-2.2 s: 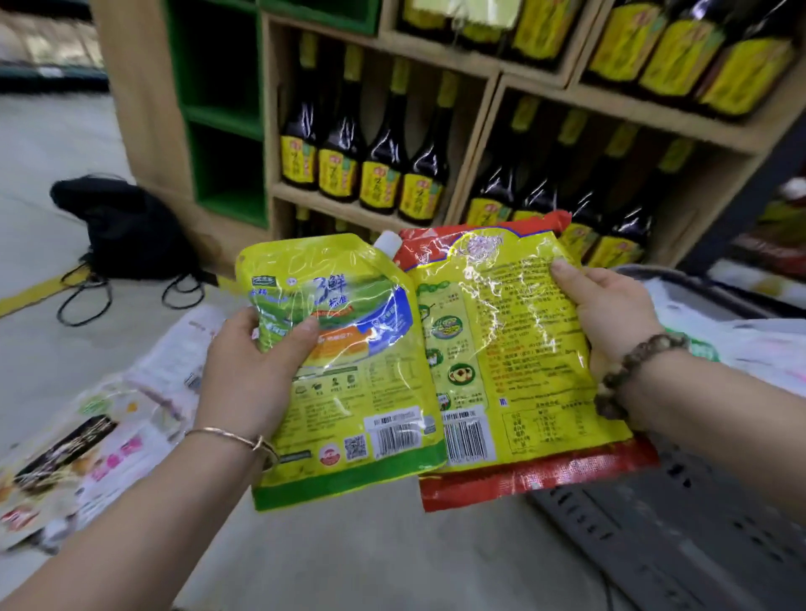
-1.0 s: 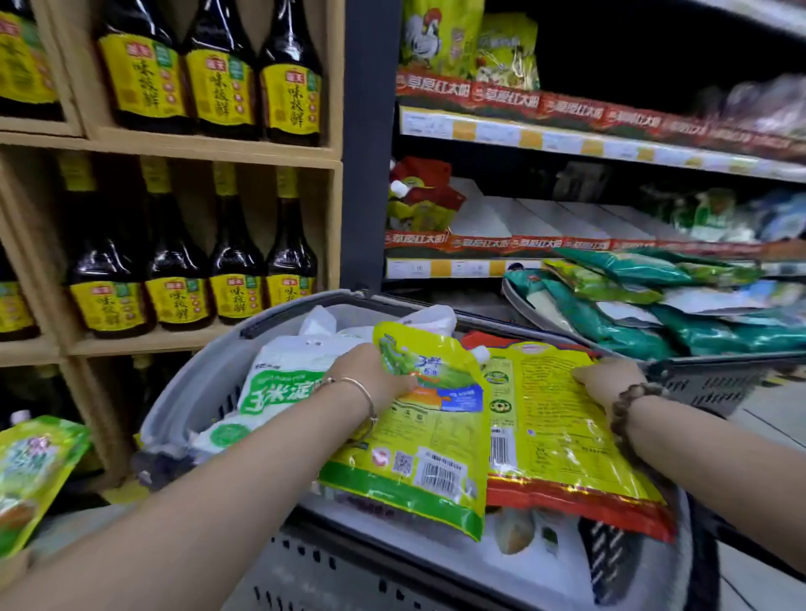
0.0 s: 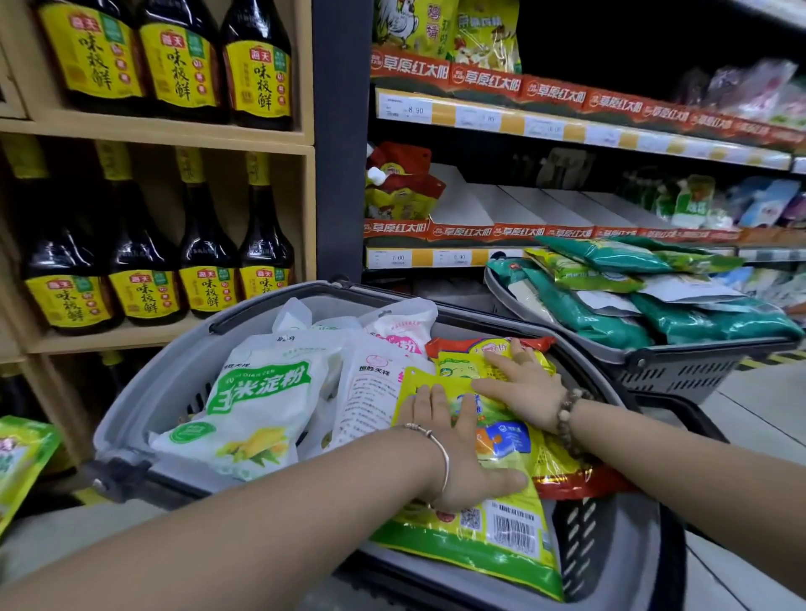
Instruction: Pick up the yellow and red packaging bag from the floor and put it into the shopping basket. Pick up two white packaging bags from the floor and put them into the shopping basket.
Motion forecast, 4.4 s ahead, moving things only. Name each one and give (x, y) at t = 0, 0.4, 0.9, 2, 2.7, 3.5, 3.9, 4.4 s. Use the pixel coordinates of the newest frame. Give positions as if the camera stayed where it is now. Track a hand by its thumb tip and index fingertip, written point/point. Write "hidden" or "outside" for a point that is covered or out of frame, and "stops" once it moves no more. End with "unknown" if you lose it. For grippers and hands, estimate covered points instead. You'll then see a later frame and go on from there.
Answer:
yellow and green spout pouch: (476, 485) (478, 483) (499, 478) stops
yellow bag with red edges: (535, 416) (526, 411) (518, 370) stops
left hand: (516, 472)/(469, 389) (519, 471)/(473, 388) (298, 483)/(304, 397) unknown
right hand: (470, 383)/(479, 351) (479, 376)/(481, 351) (345, 377)/(356, 332) outside outside outside outside outside

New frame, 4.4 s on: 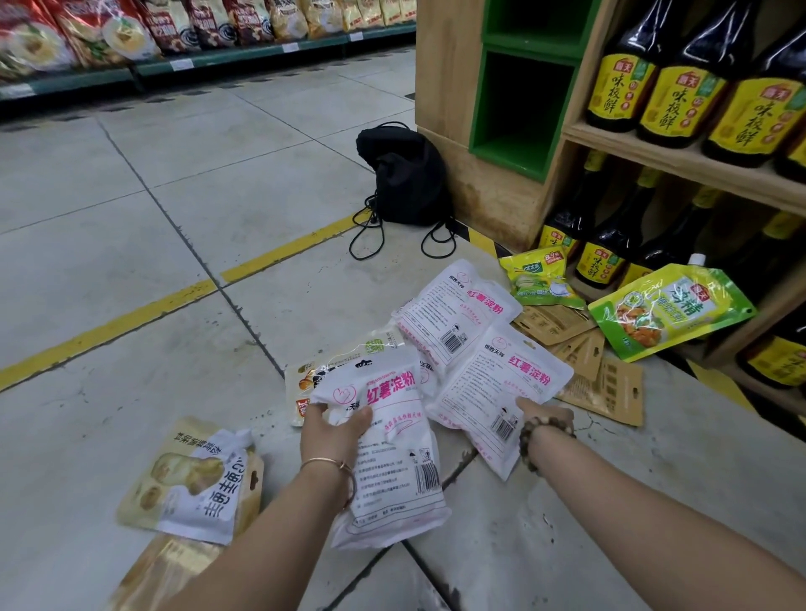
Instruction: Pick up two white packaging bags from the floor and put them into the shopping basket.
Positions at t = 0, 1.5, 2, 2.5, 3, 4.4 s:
white starch bag with pink lettering: (384, 447) outside hidden outside hidden hidden
white starch bag with pink lettering: (500, 393) outside hidden hidden hidden hidden
left hand: (370, 408)/(346, 397) (794, 282)/(663, 274) unknown
right hand: (517, 399)/(543, 415) outside unknown

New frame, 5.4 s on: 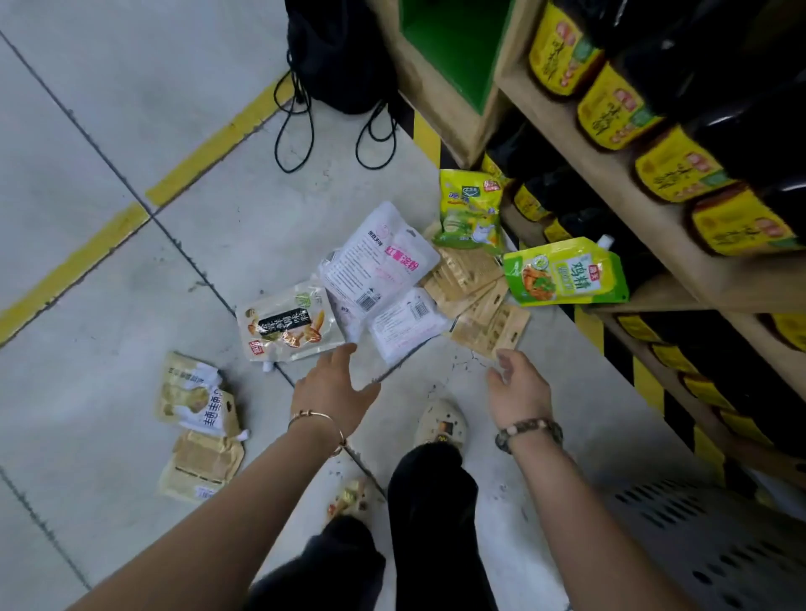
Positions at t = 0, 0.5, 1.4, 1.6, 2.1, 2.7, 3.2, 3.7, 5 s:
white starch bag with pink lettering: (378, 262) (378, 262) (335, 308) (335, 314) (334, 302) (418, 283) (630, 490) outside outside
white starch bag with pink lettering: (408, 324) (408, 324) (392, 299) (389, 300) (414, 317) (550, 376) outside outside outside
left hand: (375, 378)/(351, 342) (375, 281)/(347, 244) (330, 318)/(328, 322) (329, 321)/(326, 326) (328, 307)/(324, 314) (402, 289)/(397, 291) (583, 462)/(588, 452) outside outside
right hand: (491, 366)/(498, 349) (455, 300)/(458, 293) (408, 301)/(430, 288) (387, 314)/(424, 291) (421, 323)/(427, 319) (542, 392)/(556, 393) outside outside outside

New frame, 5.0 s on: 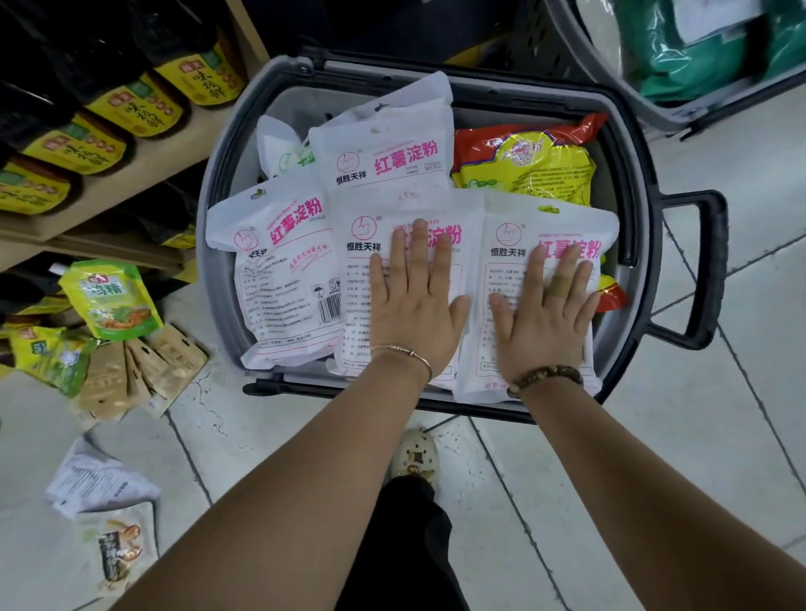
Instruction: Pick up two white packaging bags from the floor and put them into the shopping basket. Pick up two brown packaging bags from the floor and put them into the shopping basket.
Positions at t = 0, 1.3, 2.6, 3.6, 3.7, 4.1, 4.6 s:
white starch bag with pink lettering: (405, 283) (420, 330) stops
left hand: (463, 289)/(434, 229) outside outside outside outside outside outside
right hand: (499, 291)/(545, 247) (50, 600)/(30, 539) outside outside outside outside outside

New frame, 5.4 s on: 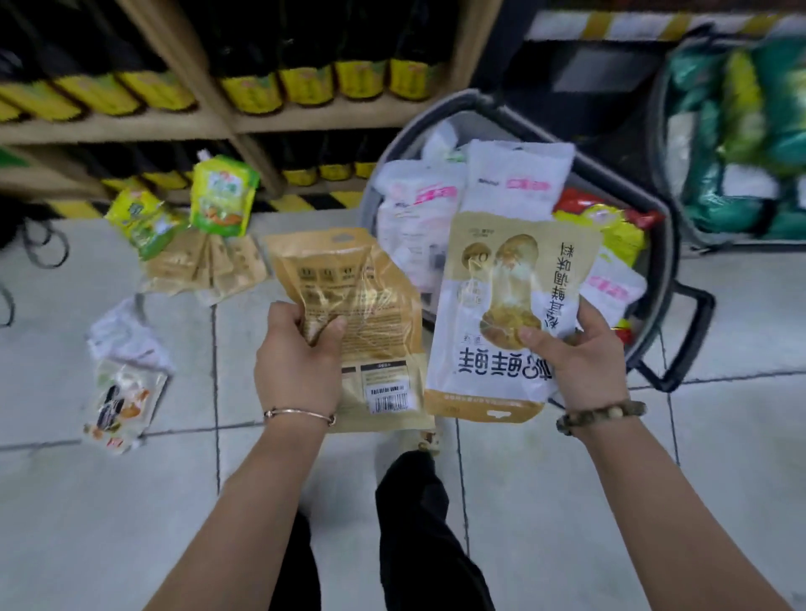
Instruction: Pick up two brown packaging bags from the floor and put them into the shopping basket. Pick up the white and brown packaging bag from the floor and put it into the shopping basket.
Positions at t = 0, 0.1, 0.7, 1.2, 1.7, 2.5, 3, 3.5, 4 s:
brown and gold spout pouch: (355, 328) (397, 311) (543, 207) (530, 209) (528, 208) (543, 217) stops
tan and white seasoning pouch: (506, 315) (539, 314) (615, 254) (604, 254) (596, 254) (612, 264) stops
cream mushroom pouch with black label: (123, 403) (123, 403) (123, 403) (123, 403) (123, 403) (123, 403) (123, 403) (123, 403) (138, 389)
left hand: (334, 312)/(303, 320) (385, 292)/(355, 294) (539, 185)/(520, 172) (561, 236)/(559, 185) (556, 228)/(562, 193) (320, 278)/(303, 257) (45, 389)/(32, 370) (85, 413)/(68, 399) (132, 391)/(91, 382)
right hand: (519, 324)/(541, 291) (561, 319)/(589, 291) (622, 258)/(639, 249) (590, 239)/(622, 210) (562, 243)/(586, 224) (438, 278)/(440, 249) (166, 347)/(174, 307) (136, 345)/(146, 324) (141, 333)/(166, 317)

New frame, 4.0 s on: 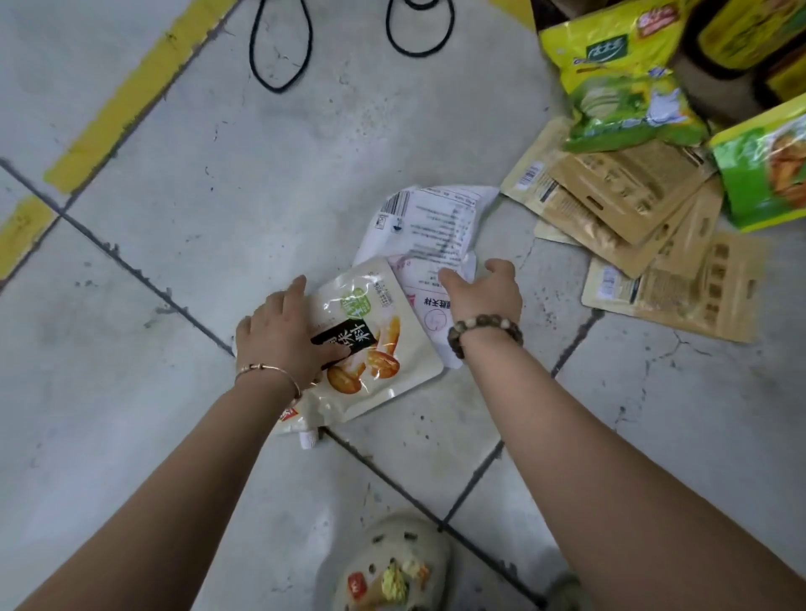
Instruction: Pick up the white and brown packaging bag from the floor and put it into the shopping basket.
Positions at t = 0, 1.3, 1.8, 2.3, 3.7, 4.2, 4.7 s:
cream mushroom pouch with black label: (353, 343) (566, 280) outside hidden hidden hidden hidden
white starch bag with pink lettering: (426, 258) outside outside hidden hidden hidden hidden
left hand: (346, 344)/(302, 279) (579, 232)/(584, 236) outside unknown
right hand: (443, 267)/(483, 265) outside outside unknown

